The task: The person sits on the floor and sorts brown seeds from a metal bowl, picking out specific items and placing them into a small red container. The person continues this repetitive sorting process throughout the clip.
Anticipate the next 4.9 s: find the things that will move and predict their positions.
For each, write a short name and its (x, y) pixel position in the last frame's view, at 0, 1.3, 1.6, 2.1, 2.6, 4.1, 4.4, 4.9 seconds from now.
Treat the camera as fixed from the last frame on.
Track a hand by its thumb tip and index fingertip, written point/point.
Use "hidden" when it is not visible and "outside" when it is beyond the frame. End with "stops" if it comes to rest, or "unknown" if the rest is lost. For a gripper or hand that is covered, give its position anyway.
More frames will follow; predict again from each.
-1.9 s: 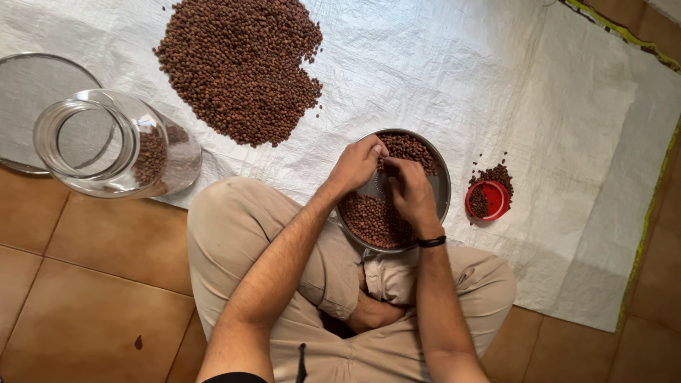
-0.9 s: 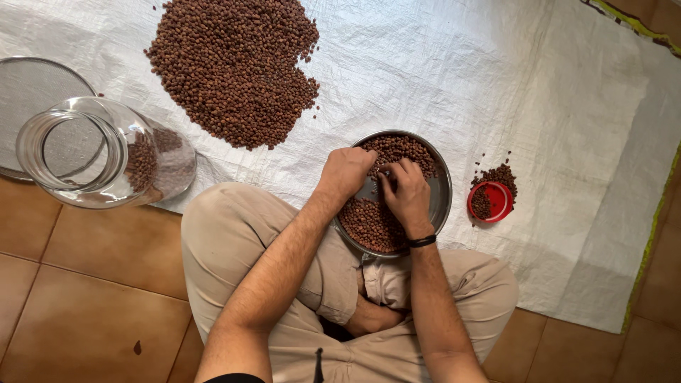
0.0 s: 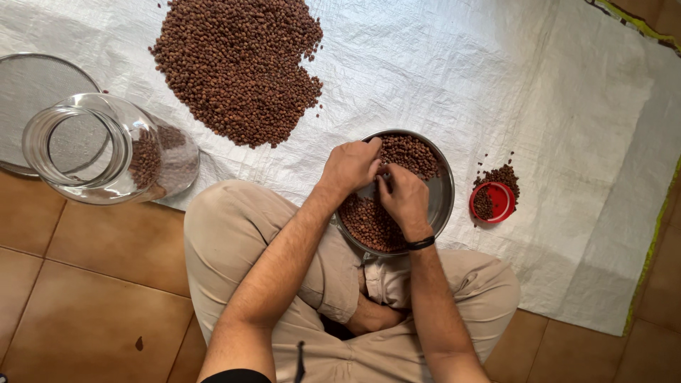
small bunch of brown seeds: (383, 170) (378, 171) (389, 170) (387, 170) (386, 173) (393, 170) stops
left hand: (378, 158)/(372, 151) (375, 133)/(374, 152) (398, 153)/(384, 162) (365, 165)/(369, 162) (369, 174)/(374, 165) (394, 152)/(384, 164) (395, 143)/(392, 152) (374, 168)/(376, 166)
right hand: (380, 177)/(385, 171) (382, 181)/(386, 175) (396, 177)/(394, 176) (404, 179)/(400, 169) (395, 182)/(395, 175) (400, 176)/(402, 170) (420, 171)/(416, 169) (420, 177)/(414, 164)

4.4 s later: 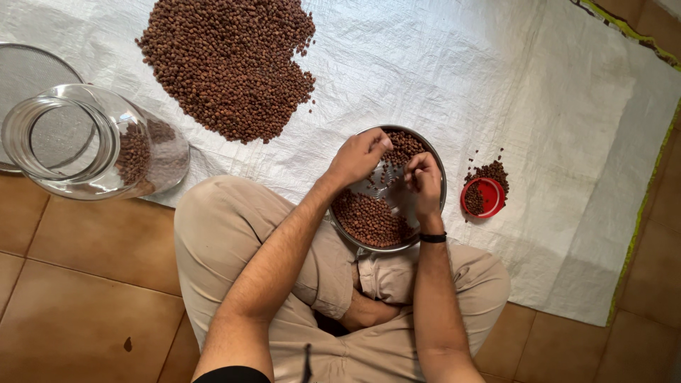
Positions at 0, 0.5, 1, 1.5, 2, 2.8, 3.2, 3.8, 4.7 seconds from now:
left hand: (390, 139)/(387, 148) (368, 163)/(370, 162) (380, 166)/(376, 163) (388, 143)/(387, 157) (383, 163)/(389, 160) (386, 168)/(389, 165) (385, 168)/(390, 163) (386, 173)/(395, 165) (374, 172)/(380, 168)
right hand: (414, 167)/(410, 165) (415, 173)/(409, 160) (417, 174)/(412, 158) (403, 170)/(401, 160) (398, 172)/(399, 164) (412, 174)/(403, 169) (403, 175)/(401, 166) (401, 173)/(405, 165) (398, 178)/(400, 173)

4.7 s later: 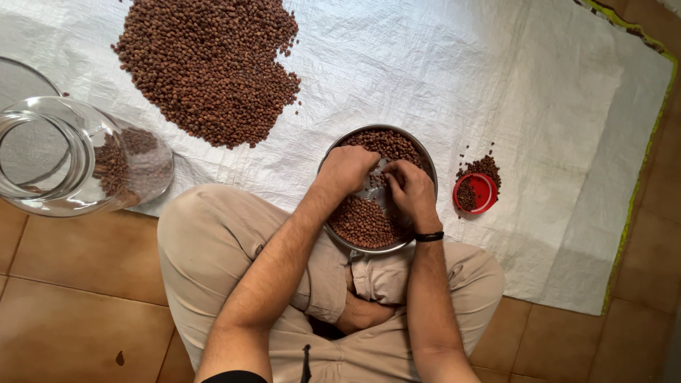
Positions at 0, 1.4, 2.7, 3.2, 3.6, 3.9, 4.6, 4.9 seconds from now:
small bunch of brown seeds: (378, 174) (364, 169) (364, 168) (359, 164) (361, 157) (371, 170) stops
left hand: (363, 169)/(369, 165) (370, 138)/(381, 144) (369, 150)/(344, 164) (365, 137)/(344, 161) (359, 137)/(350, 161) (372, 208)/(377, 243) (464, 306)/(457, 324) (481, 334)/(473, 345)
right hand: (388, 175)/(389, 169) (370, 173)/(376, 169) (365, 185)/(368, 177) (369, 168)/(365, 169) (356, 168)/(359, 168) (402, 224)/(394, 222) (449, 284)/(424, 278) (432, 277)/(418, 278)

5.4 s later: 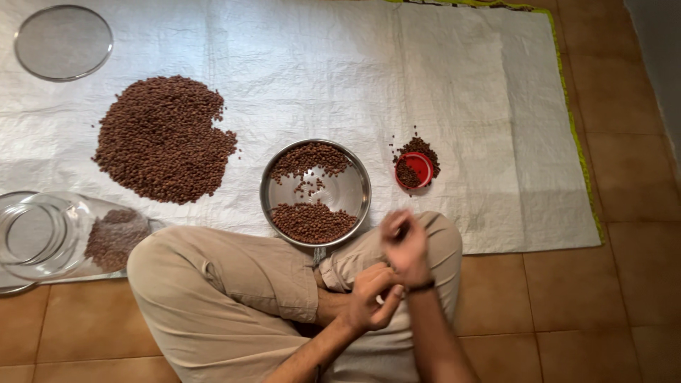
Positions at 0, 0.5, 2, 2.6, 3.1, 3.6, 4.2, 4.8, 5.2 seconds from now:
small bunch of brown seeds: (309, 186) (309, 186) (314, 188) (313, 194) (319, 198) (322, 202) (325, 203) (327, 170) (332, 175)
left hand: (399, 286)/(399, 289) (352, 269)/(351, 270) (295, 193)/(298, 187) (296, 196)/(304, 189) (301, 202)/(314, 193) (302, 205)/(314, 199) (307, 205)/(319, 194) (307, 184)/(313, 175) (313, 178)/(317, 168)
right hand: (410, 209)/(405, 218) (463, 140)/(451, 152) (323, 189)/(317, 173) (321, 195)/(308, 177) (330, 196)/(315, 183) (331, 200)/(319, 192) (337, 202)/(327, 195) (340, 175)/(333, 160) (343, 173)/(339, 165)

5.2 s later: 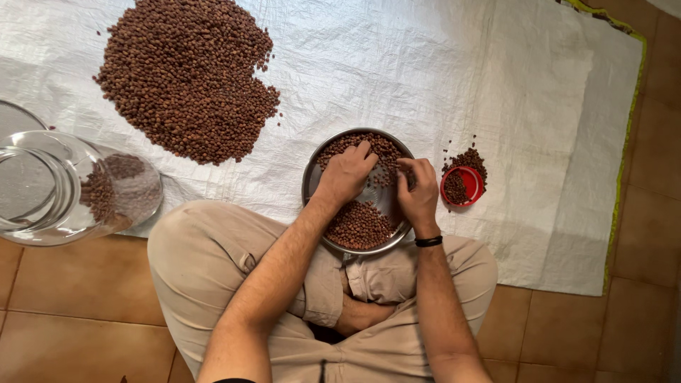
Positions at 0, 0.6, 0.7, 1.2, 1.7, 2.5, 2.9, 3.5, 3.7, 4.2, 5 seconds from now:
small bunch of brown seeds: (385, 170) (378, 175) (373, 178) (377, 173) (375, 176) (374, 179) (379, 179) (381, 178) (382, 181) (381, 180) (386, 178)
left hand: (362, 168)/(370, 158) (374, 156)/(368, 157) (365, 142)/(365, 152) (367, 163)/(370, 155) (367, 167)/(370, 160) (362, 143)/(364, 150) (370, 161)/(368, 159) (367, 170)/(373, 164) (369, 176)/(377, 168) (367, 173)/(375, 165) (378, 170)/(375, 170)
right hand: (401, 174)/(400, 163) (382, 174)/(388, 169) (382, 175)/(386, 172) (387, 169)/(384, 159) (385, 174)/(384, 164) (426, 165)/(423, 163) (392, 173)/(390, 159) (396, 176)/(394, 169) (394, 184)/(392, 174) (393, 183)/(390, 176) (401, 175)/(397, 164)

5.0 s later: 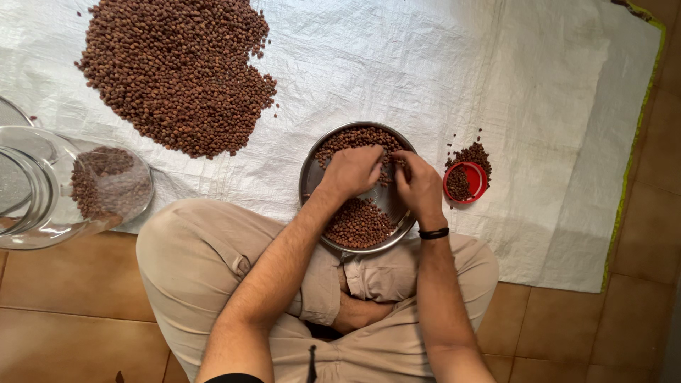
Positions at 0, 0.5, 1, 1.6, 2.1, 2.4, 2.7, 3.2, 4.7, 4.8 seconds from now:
small bunch of brown seeds: (385, 170) (379, 175) (379, 176) (378, 175) (372, 176) (379, 178) (380, 178) (377, 179) (384, 182) (383, 182)
left hand: (376, 161)/(373, 160) (376, 149)/(377, 158) (372, 166)/(377, 162) (366, 162)/(372, 158) (370, 135)/(369, 149) (372, 164)/(373, 164) (368, 169)/(375, 165) (382, 151)/(378, 153) (374, 175)/(376, 172) (374, 178)/(377, 170)
right hand: (400, 166)/(396, 155) (391, 170)/(391, 161) (385, 176)/(390, 168) (392, 173)/(390, 167) (393, 169)/(390, 169) (416, 165)/(409, 166) (399, 182)/(396, 172) (385, 183)/(387, 176) (393, 187)/(390, 180) (397, 183)/(393, 176)

